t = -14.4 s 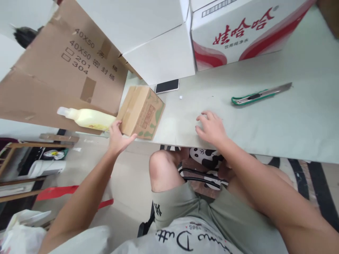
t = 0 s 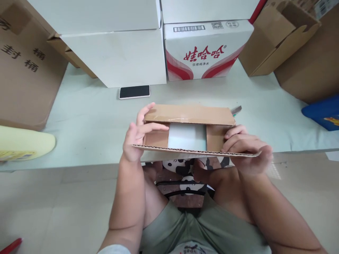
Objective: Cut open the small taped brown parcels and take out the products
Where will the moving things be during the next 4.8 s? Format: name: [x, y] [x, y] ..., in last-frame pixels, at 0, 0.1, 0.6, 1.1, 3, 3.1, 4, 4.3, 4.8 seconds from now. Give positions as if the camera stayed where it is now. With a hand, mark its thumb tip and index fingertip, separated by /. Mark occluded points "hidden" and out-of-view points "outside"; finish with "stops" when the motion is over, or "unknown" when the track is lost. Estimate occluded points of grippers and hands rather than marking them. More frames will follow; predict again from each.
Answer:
small brown cardboard parcel with green print: [188, 129] [188, 130] [188, 136] [187, 137] [173, 131] [167, 135] [167, 137] [163, 135] [168, 138]
white and pale blue product box: [187, 137] [187, 137] [187, 137] [187, 137] [187, 137] [187, 137] [175, 137] [170, 135] [171, 125]
left hand: [131, 124]/[163, 130] [148, 125]/[161, 128] [159, 135]/[155, 135] [150, 129]/[166, 140] [132, 160]/[135, 141] [133, 160]/[137, 140] [136, 157]/[141, 138] [131, 154]/[138, 137] [133, 154]/[136, 136]
right hand: [268, 146]/[228, 159] [260, 144]/[229, 161] [235, 150]/[238, 127] [248, 148]/[216, 147] [227, 149]/[231, 156] [222, 136]/[228, 141] [190, 144]/[195, 119] [198, 123]/[204, 109] [201, 124]/[194, 90]

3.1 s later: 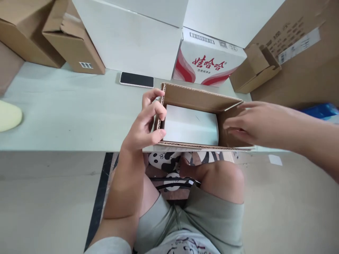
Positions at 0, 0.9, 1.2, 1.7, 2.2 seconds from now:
small brown cardboard parcel with green print: [197, 119] [197, 120] [193, 118] [194, 122] [189, 119]
white and pale blue product box: [191, 126] [190, 126] [189, 122] [193, 113] [188, 113]
left hand: [166, 136]/[160, 122] [168, 134]/[165, 121] [163, 131]/[162, 120] [163, 131]/[159, 118] [159, 128]/[156, 120]
right hand: [228, 128]/[231, 134] [201, 133]/[202, 115] [216, 115]/[215, 106] [220, 115]/[212, 90] [209, 129]/[207, 86]

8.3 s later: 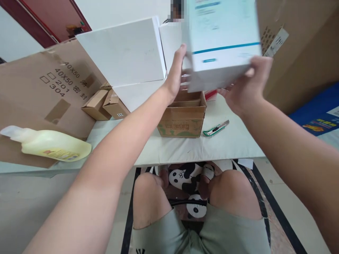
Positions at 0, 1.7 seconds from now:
small brown cardboard parcel with green print: [182, 116] [180, 109]
left hand: [183, 57]/[188, 61] [194, 137]/[189, 142]
right hand: [243, 59]/[227, 64] [218, 90]/[212, 92]

